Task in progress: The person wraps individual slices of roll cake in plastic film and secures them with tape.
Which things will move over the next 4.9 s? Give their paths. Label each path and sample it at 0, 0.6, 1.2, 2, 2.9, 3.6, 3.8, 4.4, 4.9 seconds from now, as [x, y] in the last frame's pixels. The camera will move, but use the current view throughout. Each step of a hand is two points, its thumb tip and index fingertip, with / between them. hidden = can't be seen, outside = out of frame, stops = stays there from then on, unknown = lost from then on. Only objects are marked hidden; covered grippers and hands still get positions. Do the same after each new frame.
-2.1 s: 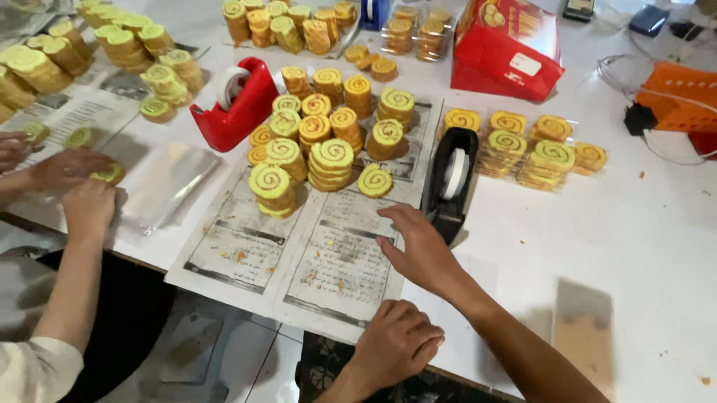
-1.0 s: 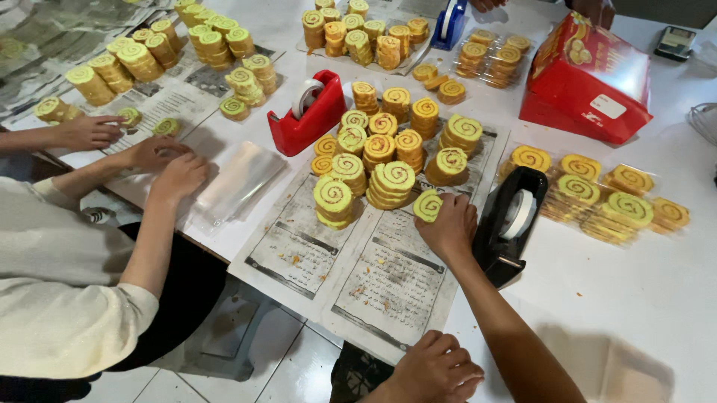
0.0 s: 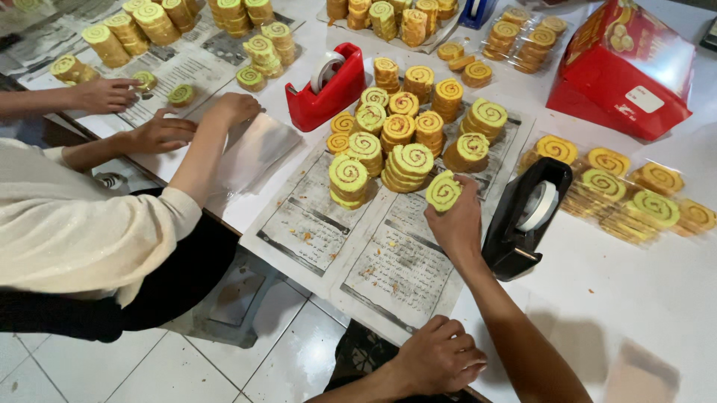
green roll cake slice: [445, 191] [462, 252] [553, 317] [539, 346] [531, 348] [528, 347] stops
left hand: [487, 361]/[483, 358] [480, 357]/[474, 356] [493, 352]/[492, 352] [498, 353]/[495, 347] [493, 344]/[495, 331] [491, 342]/[495, 329] [491, 343]/[495, 331] [493, 334]/[496, 327] [499, 327]/[515, 319]
right hand: [430, 207]/[457, 180] [442, 270]/[475, 238] [526, 330]/[577, 309] [520, 364]/[549, 328] [510, 368]/[540, 340] [511, 369]/[537, 332] stops

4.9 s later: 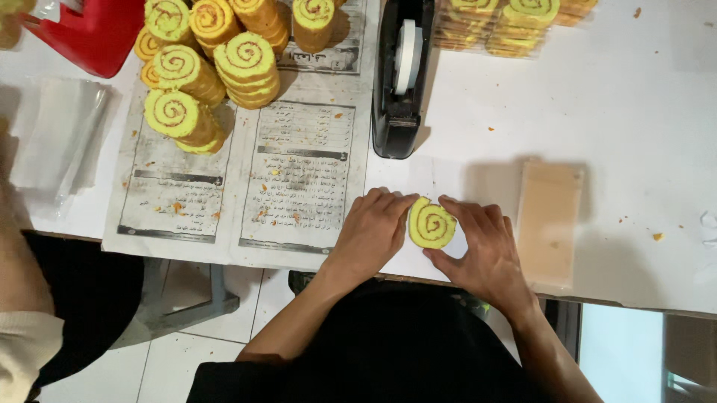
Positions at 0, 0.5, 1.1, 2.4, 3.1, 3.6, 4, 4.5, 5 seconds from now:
left hand: [404, 216]/[419, 201] [420, 266]/[406, 255] [417, 257]/[411, 248] [431, 274]/[421, 235] [429, 240]/[418, 232] [429, 235]/[421, 228] [434, 234]/[426, 221] [439, 235]/[430, 227] [435, 239]/[436, 231]
right hand: [430, 249]/[440, 202] [457, 221]/[460, 216] [444, 257]/[444, 257] [444, 250]/[445, 252] [444, 236]/[444, 239] [444, 229]/[447, 233] [449, 229]/[451, 229] [445, 225]/[451, 231] [460, 174]/[456, 156]

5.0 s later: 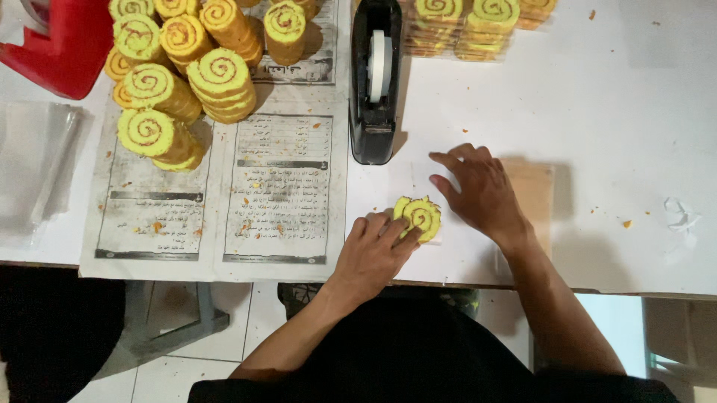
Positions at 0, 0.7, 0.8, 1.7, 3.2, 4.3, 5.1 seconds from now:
green roll cake slice: [418, 218] [413, 216] [411, 217] [418, 216] [422, 214] [413, 236] [396, 243]
clear plastic film sheet: [419, 207] [414, 215] [412, 216] [418, 216] [422, 214] [413, 236] [400, 240]
left hand: [419, 240]/[419, 232] [415, 237]/[419, 230] [415, 237]/[420, 230] [415, 234]/[403, 239] [418, 233]/[420, 232] [425, 248]/[419, 229] [402, 253]/[393, 240]
right hand: [439, 175]/[434, 158] [424, 212]/[416, 204] [424, 219]/[418, 215] [427, 233]/[423, 230] [430, 235]/[426, 238] [428, 240]/[424, 235] [405, 119]/[403, 122]

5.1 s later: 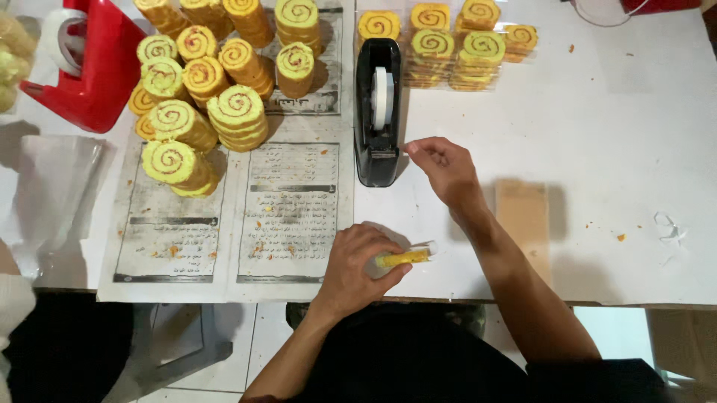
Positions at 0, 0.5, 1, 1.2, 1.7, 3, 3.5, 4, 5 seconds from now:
green roll cake slice: [403, 257] [386, 265] [377, 264] [377, 265] [394, 250] [407, 256] [412, 252] [415, 250] [427, 278]
clear plastic film sheet: [407, 255] [390, 262] [379, 261] [380, 262] [397, 249] [407, 256] [412, 252] [415, 250] [427, 278]
piece of clear tape: hidden [382, 133] [379, 180] [379, 182] [425, 242] [429, 270] [429, 271] [442, 262] hidden
left hand: [409, 267]/[401, 255] [391, 273]/[383, 260] [385, 271]/[376, 260] [384, 273]/[376, 262] [398, 261]/[393, 251] [410, 279]/[413, 283] [417, 279]/[418, 285] [419, 285]/[417, 279] [439, 288]/[431, 262]
right hand: [407, 143]/[406, 146] [384, 129]/[386, 136] [375, 180]/[385, 183] [378, 177]/[385, 180] [430, 240]/[431, 235] [423, 271]/[436, 262] [430, 272]/[444, 271] [442, 272]/[459, 265] [427, 284]/[429, 274]

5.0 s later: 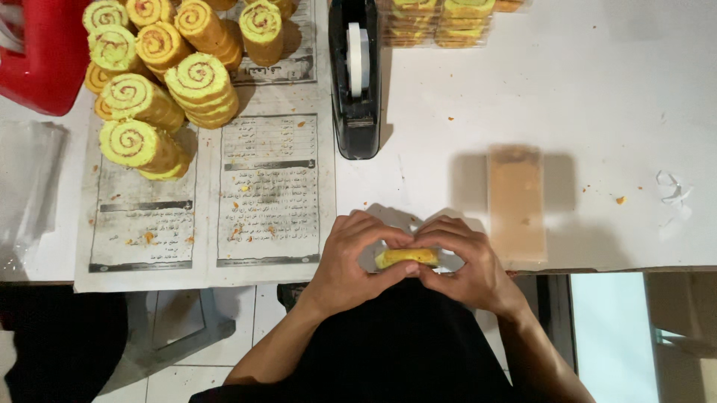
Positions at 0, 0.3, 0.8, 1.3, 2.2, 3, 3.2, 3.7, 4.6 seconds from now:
green roll cake slice: [407, 257] [405, 257] [404, 256] [398, 257] [406, 265] [403, 263] [403, 264] [404, 263] [402, 239]
clear plastic film sheet: [407, 257] [405, 257] [404, 256] [398, 257] [406, 265] [403, 263] [403, 264] [404, 263] [404, 237]
left hand: [419, 267]/[410, 240] [418, 265]/[411, 239] [423, 267]/[409, 239] [417, 270]/[405, 243] [409, 269]/[407, 245] [404, 253]/[402, 238] [405, 253]/[404, 235] [409, 254]/[406, 228] [404, 250]/[399, 231]
right hand: [408, 263]/[409, 252] [408, 263]/[410, 250] [413, 259]/[407, 247] [410, 253]/[408, 248] [416, 253]/[410, 250] [419, 253]/[406, 248] [410, 248]/[407, 246] [411, 251]/[409, 230] [469, 207]/[429, 198]

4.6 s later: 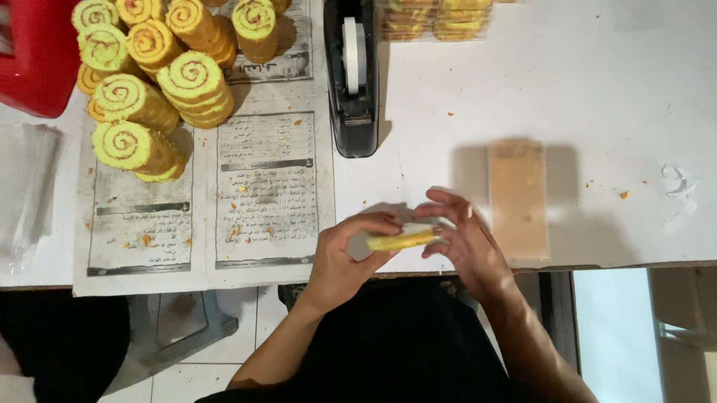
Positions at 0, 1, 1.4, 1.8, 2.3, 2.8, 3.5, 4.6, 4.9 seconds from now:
green roll cake slice: [401, 238] [413, 235] [412, 241] [412, 244] [413, 230] [426, 220] [554, 47] [515, 10] [515, 8]
clear plastic film sheet: [403, 236] [413, 235] [412, 241] [412, 244] [413, 230] [426, 220] [554, 47] [515, 10] [515, 8]
left hand: [403, 250]/[398, 230] [382, 238]/[390, 219] [387, 248]/[390, 225] [389, 245]/[391, 226] [390, 243]/[390, 216] [396, 223]/[391, 192] [447, 210]/[451, 197] [439, 210]/[450, 201] [435, 214]/[446, 205]
right hand: [469, 205]/[428, 195] [439, 225]/[441, 199] [439, 232]/[447, 206] [430, 233]/[435, 213] [441, 220]/[442, 206] [453, 218]/[454, 202] [572, 45]/[575, 42] [509, 38]/[516, 15] [510, 36]/[511, 11]

